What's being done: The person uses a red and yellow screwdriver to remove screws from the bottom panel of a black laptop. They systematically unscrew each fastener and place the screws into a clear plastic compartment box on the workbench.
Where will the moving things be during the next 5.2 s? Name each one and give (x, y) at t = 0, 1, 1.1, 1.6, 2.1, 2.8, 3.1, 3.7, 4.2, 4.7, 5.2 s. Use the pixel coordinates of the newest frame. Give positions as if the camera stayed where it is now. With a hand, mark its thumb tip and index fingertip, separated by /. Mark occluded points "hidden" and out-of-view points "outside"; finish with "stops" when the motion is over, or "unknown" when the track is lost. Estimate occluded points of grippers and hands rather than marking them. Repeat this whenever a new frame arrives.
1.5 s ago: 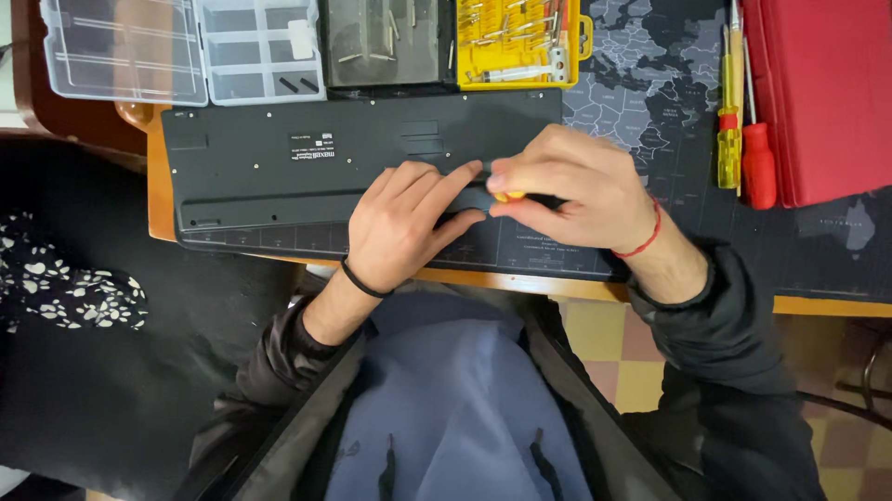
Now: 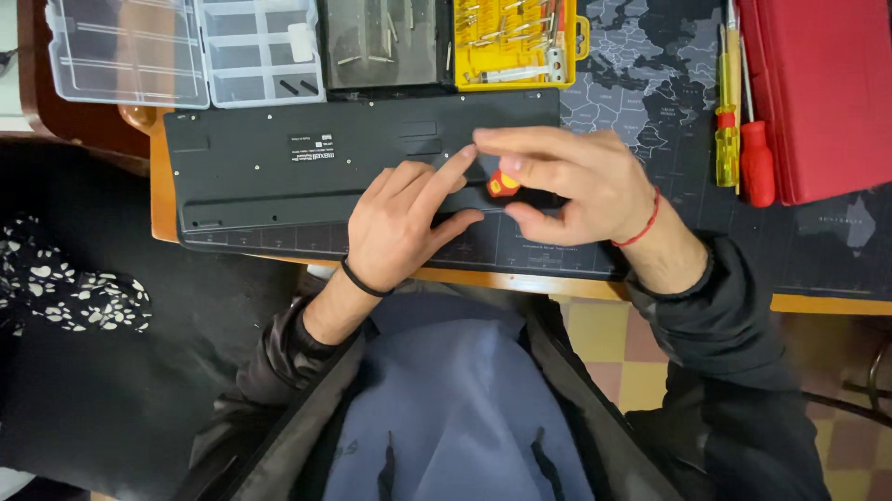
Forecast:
red and yellow screwdriver: (503, 184) (567, 130) (568, 128) (585, 117) (600, 94) (479, 64) outside outside outside outside (595, 119)
left hand: (474, 209)/(473, 152) (478, 207)/(480, 177) (476, 208)/(480, 183) (474, 208)/(479, 187) (464, 204)/(479, 195) (289, 194)/(285, 178) (264, 185)/(272, 181) (244, 189)/(271, 189) (243, 189)/(272, 190) (252, 189)/(273, 191) (424, 188)/(427, 182)
right hand: (502, 199)/(497, 171) (558, 138)/(589, 99) (560, 133)/(591, 96) (582, 117)/(617, 80) (605, 96)/(642, 36) (489, 60)/(502, 18) outside outside outside outside (615, 121)/(613, 82)

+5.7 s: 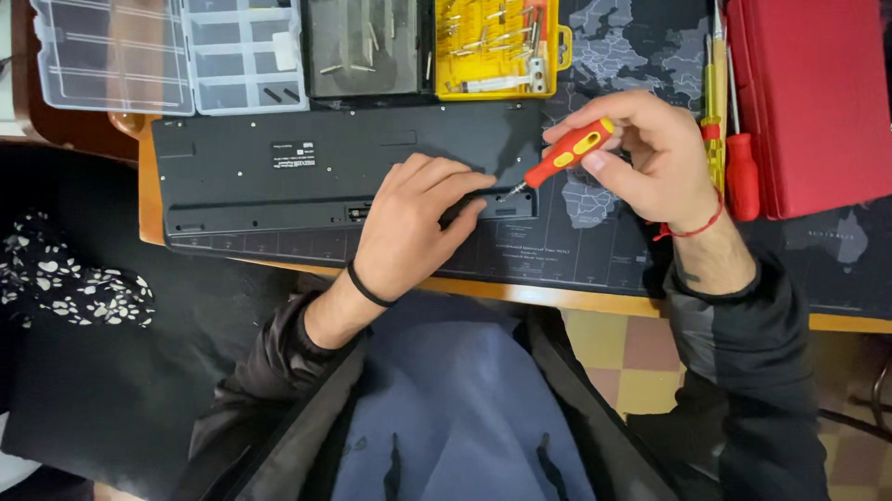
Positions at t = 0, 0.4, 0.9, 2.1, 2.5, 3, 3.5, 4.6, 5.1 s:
red and yellow screwdriver: (564, 154) (562, 153) (565, 153) (574, 154) (582, 153) (583, 155) (550, 165) (533, 188) (509, 194)
left hand: (480, 200)/(490, 181) (492, 198)/(494, 196) (487, 191)/(490, 198) (493, 194)/(491, 198) (488, 182)/(486, 200) (487, 191)/(485, 201) (469, 224)/(459, 190) (467, 215)/(462, 188) (467, 213)/(463, 188)
right hand: (582, 150)/(576, 122) (577, 150)/(569, 123) (579, 151)/(572, 122) (588, 151)/(582, 123) (594, 150)/(591, 120) (593, 153)/(590, 122) (561, 174)/(548, 125) (562, 185)/(524, 161) (523, 199)/(500, 177)

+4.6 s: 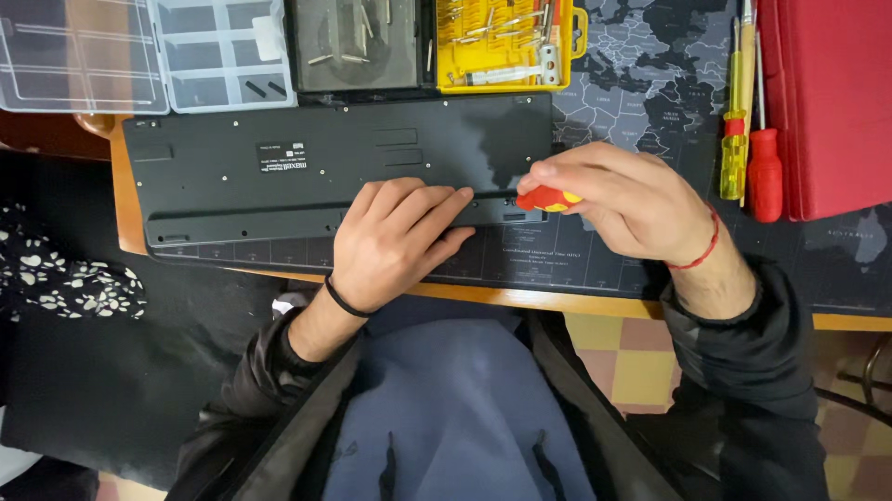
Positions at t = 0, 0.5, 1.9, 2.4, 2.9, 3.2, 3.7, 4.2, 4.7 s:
red and yellow screwdriver: (546, 199) (520, 205) (526, 204) (530, 199) (526, 202) (523, 202) (525, 202) stops
right hand: (579, 196)/(537, 170) (536, 210)/(511, 188) (519, 223)/(532, 206) (524, 225)/(545, 200) (523, 217)/(533, 205) (534, 207)/(528, 200) (525, 215)/(530, 202) (515, 226)/(539, 210) (515, 235)/(554, 208)

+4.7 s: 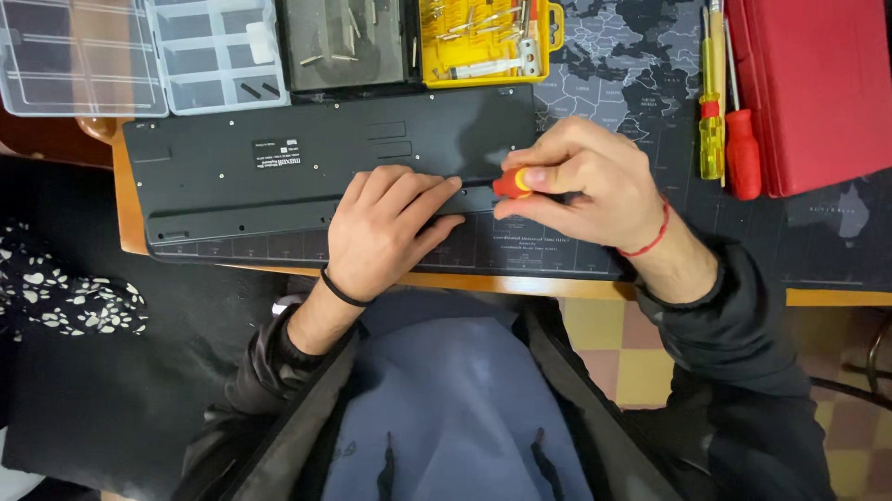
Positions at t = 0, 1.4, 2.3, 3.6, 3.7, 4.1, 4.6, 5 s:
red and yellow screwdriver: (514, 184) (504, 190) (523, 183) (485, 82) (426, 55) outside outside outside
left hand: (462, 211)/(454, 183) (457, 213)/(457, 183) (456, 215)/(457, 182) (273, 212)/(253, 198) (236, 195)/(220, 181) (174, 192)/(180, 177) (157, 185)/(162, 167) (158, 185)/(168, 170)
right hand: (501, 218)/(535, 187) (494, 191)/(516, 180) (501, 201)/(500, 146) (486, 100)/(508, 39) (429, 78)/(443, 11) outside outside outside

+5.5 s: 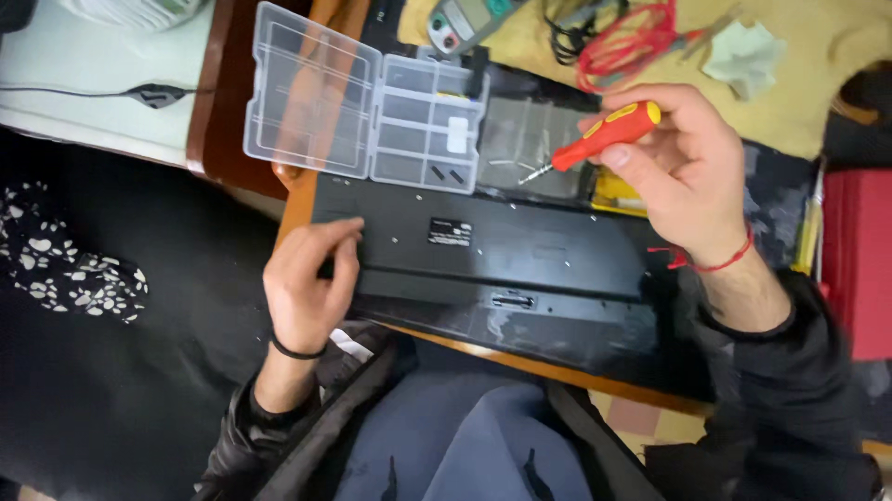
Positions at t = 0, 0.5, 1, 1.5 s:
red and yellow screwdriver: (604, 136) (699, 255) (690, 271) (732, 278)
left hand: (345, 235)/(360, 225) (545, 279)/(553, 273) (556, 257)/(558, 270) (620, 289)/(631, 299)
right hand: (606, 147)/(614, 106) (693, 263)/(711, 233) (683, 280)/(700, 250) (722, 286)/(742, 256)

